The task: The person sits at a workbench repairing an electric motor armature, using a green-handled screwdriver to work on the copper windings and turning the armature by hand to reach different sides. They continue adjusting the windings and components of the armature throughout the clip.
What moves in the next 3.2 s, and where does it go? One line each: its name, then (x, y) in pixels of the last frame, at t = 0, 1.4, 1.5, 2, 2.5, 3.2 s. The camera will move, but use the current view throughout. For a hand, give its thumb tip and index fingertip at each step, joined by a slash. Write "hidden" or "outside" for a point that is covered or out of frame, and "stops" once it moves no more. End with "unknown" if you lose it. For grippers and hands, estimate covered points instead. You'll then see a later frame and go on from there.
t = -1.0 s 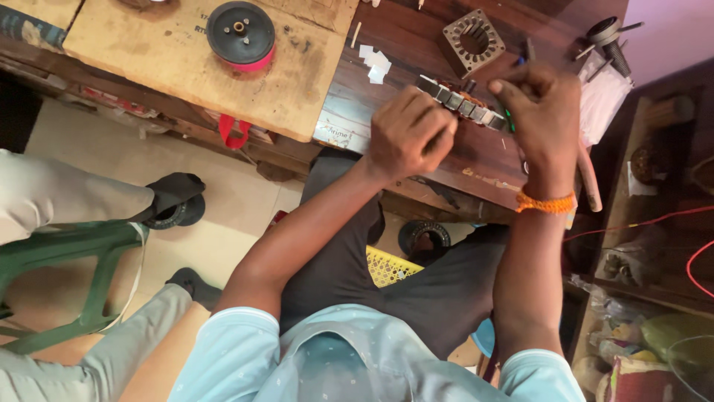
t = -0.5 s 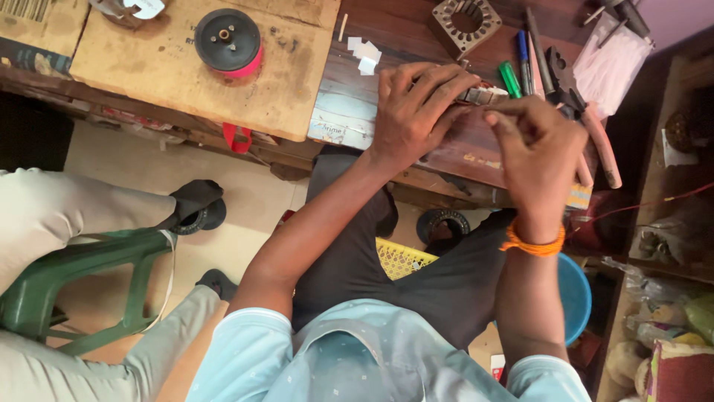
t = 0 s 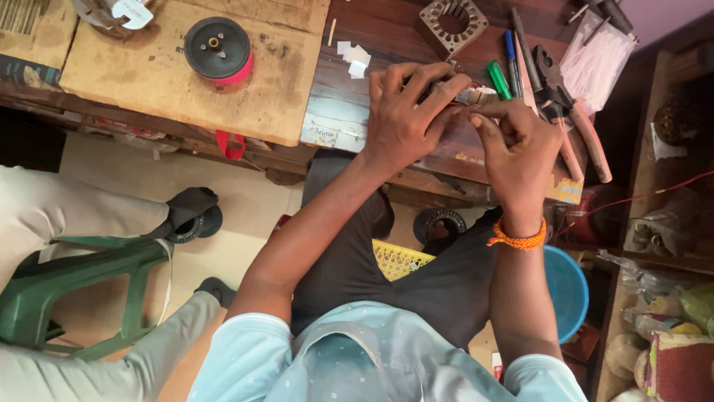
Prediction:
left hand: (454, 106)/(464, 79) (438, 105)/(431, 107) (442, 106)/(432, 108) (445, 111)/(429, 103) (454, 117)/(450, 110) (450, 106)/(442, 100)
right hand: (480, 117)/(482, 113) (464, 64)/(466, 60) (466, 62)/(471, 61) (483, 113)/(490, 107) (471, 147)/(479, 141) (478, 59)/(483, 54)

